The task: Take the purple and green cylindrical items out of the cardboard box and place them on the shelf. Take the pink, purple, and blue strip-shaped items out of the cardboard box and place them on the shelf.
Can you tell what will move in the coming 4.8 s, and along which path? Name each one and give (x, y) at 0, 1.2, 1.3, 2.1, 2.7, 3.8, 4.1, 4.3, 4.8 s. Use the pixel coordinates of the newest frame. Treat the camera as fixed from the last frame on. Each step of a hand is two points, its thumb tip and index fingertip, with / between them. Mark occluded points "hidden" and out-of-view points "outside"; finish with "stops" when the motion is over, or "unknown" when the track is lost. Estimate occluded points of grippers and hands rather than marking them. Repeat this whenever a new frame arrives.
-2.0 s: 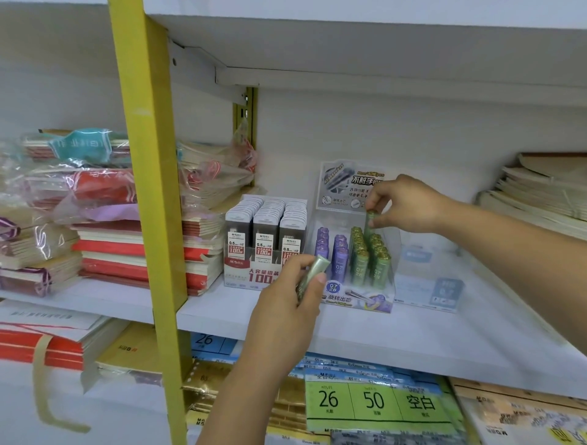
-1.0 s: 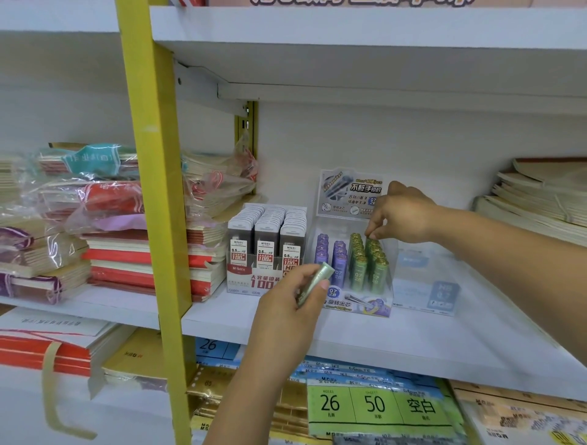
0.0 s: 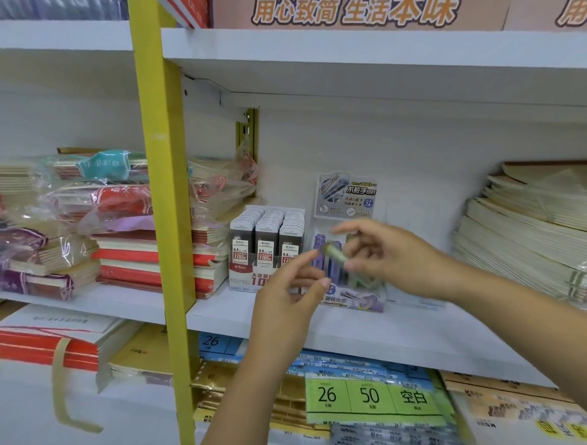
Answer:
green cylindrical lead tube: (341, 258) (350, 228) (350, 228) (351, 236) hidden hidden hidden hidden hidden
left hand: (325, 280)/(322, 252) (338, 301)/(334, 271) (337, 301)/(335, 271) (337, 299)/(335, 271) outside outside outside outside outside
right hand: (343, 267)/(328, 237) (349, 232)/(343, 218) (350, 231)/(344, 217) (353, 223)/(345, 222) outside outside outside outside outside

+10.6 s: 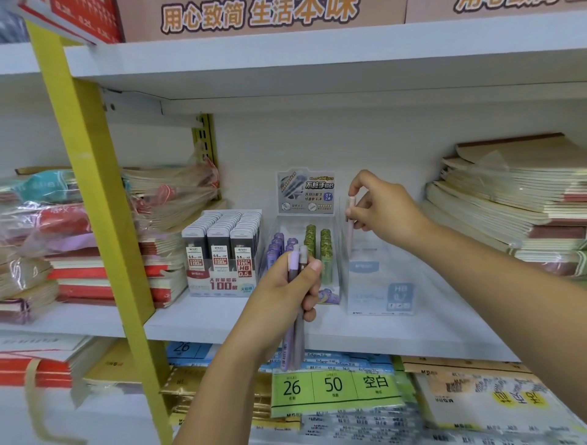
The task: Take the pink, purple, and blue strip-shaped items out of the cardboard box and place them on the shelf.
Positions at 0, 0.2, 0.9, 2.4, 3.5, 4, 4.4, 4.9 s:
bunch of pink, grey and purple lead cases: (295, 307) (292, 306) (315, 319) (288, 316) (306, 328) (300, 319) (293, 317) (291, 315)
grey strip-shaped lead case: (302, 275) (300, 276) (329, 306) (357, 224) stops
grey strip-shaped lead case: hidden hidden (323, 312) (294, 286) (358, 270) (372, 222) (361, 227) (358, 231)
pink strip-shaped lead case: hidden hidden hidden hidden (319, 282) (311, 274) (300, 271) (304, 268)
purple strip-shaped lead case: (291, 307) (285, 307) (306, 323) (284, 317) (307, 329) (299, 321) (292, 319) (288, 318)
left hand: (319, 261)/(316, 276) (314, 258)/(312, 281) (343, 276)/(360, 280) (305, 272)/(322, 259) (338, 278)/(354, 276) (324, 287)/(333, 280) (311, 275)/(325, 280) (317, 276)/(331, 266)
right hand: (349, 209)/(352, 198) (349, 211)/(345, 204) (338, 268)/(331, 258) (360, 206)/(359, 192) (389, 212)/(380, 217) (379, 193)/(375, 192) (362, 197)/(363, 197) (361, 208)/(359, 207)

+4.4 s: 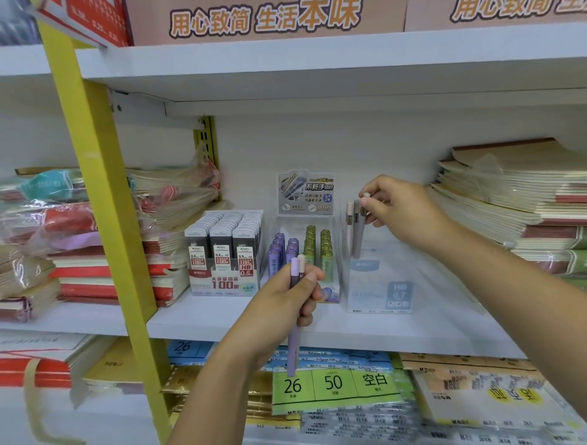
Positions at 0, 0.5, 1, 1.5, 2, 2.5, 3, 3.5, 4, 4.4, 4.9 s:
bunch of pink, grey and purple lead cases: (295, 315) (293, 313) (316, 315) hidden hidden hidden hidden hidden hidden hidden hidden
pink strip-shaped lead case: (302, 270) (306, 267) (327, 271) (354, 259) (362, 228) (353, 229) stops
purple strip-shaped lead case: (293, 317) (290, 316) (312, 320) (310, 317) (303, 311) (299, 307) (309, 304) (390, 201) (370, 227) (367, 225) (370, 230)
left hand: (312, 273)/(326, 279) (318, 275)/(332, 265) (336, 289)/(354, 288) (341, 280)/(359, 277) (319, 273)/(336, 267) (316, 274)/(330, 266) (327, 277)/(344, 273) (336, 266)/(334, 243) (356, 280)/(355, 244) (354, 282)/(354, 246) (349, 290)/(347, 246)
right hand: (362, 198)/(363, 198) (361, 209)/(359, 208) (347, 252)/(333, 243) (365, 239)/(365, 223) (363, 209)/(368, 200) (349, 213)/(355, 200) (331, 245)/(325, 247) (415, 165)/(412, 169) (372, 205)/(369, 207) (367, 202)/(372, 195) (394, 205)/(386, 183)

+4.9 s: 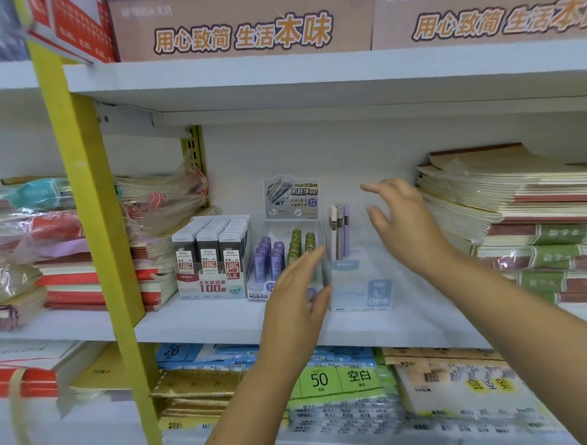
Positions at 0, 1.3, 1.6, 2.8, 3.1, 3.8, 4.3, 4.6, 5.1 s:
bunch of blue, purple and pink lead cases: hidden outside outside outside outside (331, 273) (287, 249) (293, 251) (298, 250)
pink strip-shaped lead case: hidden hidden hidden outside outside (354, 291) (357, 211) (340, 228) (340, 232)
left hand: (331, 288)/(327, 245) outside outside outside outside (355, 280)/(358, 296) (305, 258)/(312, 268) (310, 260)/(315, 267) (321, 260)/(326, 274)
right hand: (372, 206)/(364, 186) outside outside outside (330, 409)/(313, 429) (353, 243)/(347, 231) (358, 186)/(371, 171) (339, 210)/(348, 199) (339, 211)/(335, 204)

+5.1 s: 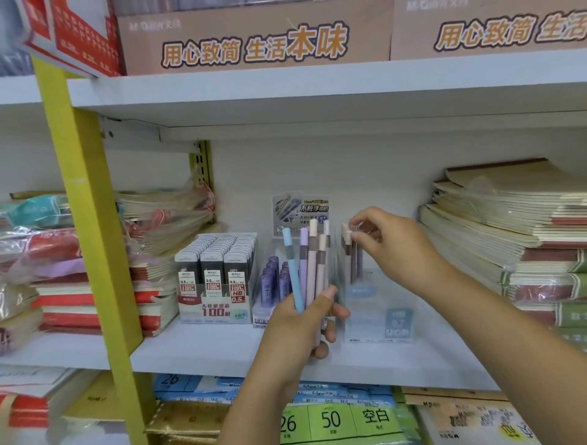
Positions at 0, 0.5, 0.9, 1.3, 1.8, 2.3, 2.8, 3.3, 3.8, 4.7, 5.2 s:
bunch of blue, purple and pink lead cases: (308, 275) (311, 277) (301, 276) (303, 278) (302, 279) (303, 280) (319, 270) (304, 277) (306, 280) (313, 275) (306, 278)
grey strip-shaped lead case: (327, 257) (338, 258) (383, 235) (362, 255) (361, 254) (355, 257) (355, 254) stops
pink strip-shaped lead case: (321, 268) (328, 270) (319, 263) (319, 267) (320, 268) (324, 267) (353, 257) (361, 255) (358, 256) (352, 260) (349, 262)
purple strip-shaped lead case: hidden hidden hidden hidden hidden hidden hidden (316, 264) (321, 266) (345, 258) (367, 244)
left hand: (333, 287)/(338, 302) (338, 289)/(347, 293) (326, 284)/(322, 308) (327, 285)/(323, 310) (327, 287)/(323, 311) (328, 288)/(328, 314) (345, 280)/(357, 293) (323, 289)/(329, 293) (326, 291)/(330, 293) (336, 284)/(349, 284) (326, 288)/(340, 287)
right hand: (352, 232)/(348, 224) (336, 244)/(339, 211) (388, 218)/(397, 200) (362, 240)/(364, 225) (365, 232)/(365, 221) (366, 248)/(353, 228) (354, 236)/(345, 219) (360, 236)/(358, 224) (355, 236)/(363, 226) (347, 235)/(345, 219) (366, 226)/(368, 218)

